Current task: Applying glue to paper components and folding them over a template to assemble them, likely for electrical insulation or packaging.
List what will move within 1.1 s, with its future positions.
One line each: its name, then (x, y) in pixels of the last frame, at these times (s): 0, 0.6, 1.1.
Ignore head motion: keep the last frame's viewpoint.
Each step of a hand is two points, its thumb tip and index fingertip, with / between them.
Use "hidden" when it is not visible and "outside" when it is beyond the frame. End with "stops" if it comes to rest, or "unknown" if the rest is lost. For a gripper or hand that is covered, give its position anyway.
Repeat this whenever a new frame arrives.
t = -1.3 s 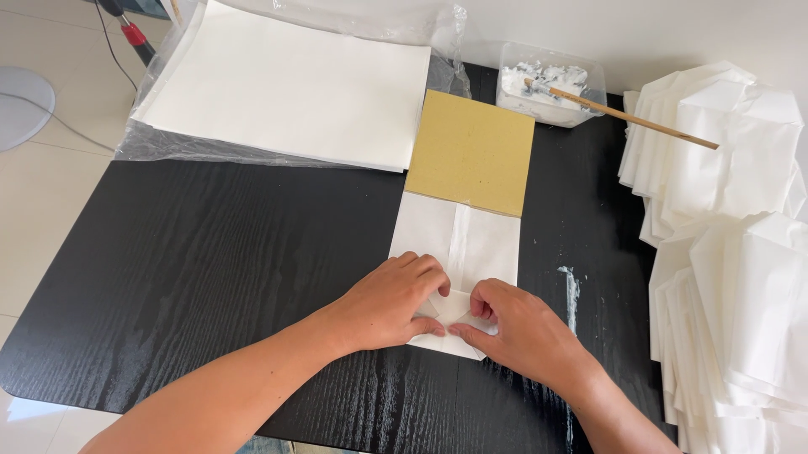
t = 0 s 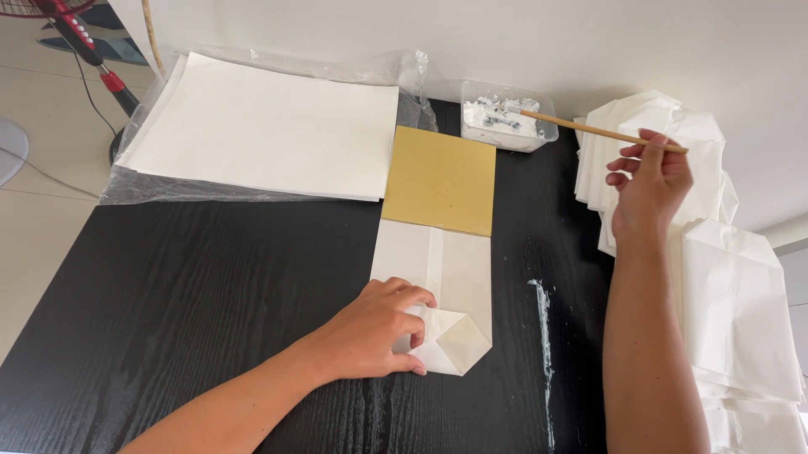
wooden-handled glue brush: (598, 131) (596, 151) (592, 226)
left hand: (423, 377)/(406, 358) (407, 394)/(383, 362) (401, 391)/(375, 340)
right hand: (661, 138)/(637, 136) (720, 134)/(683, 153) (686, 186)/(670, 207)

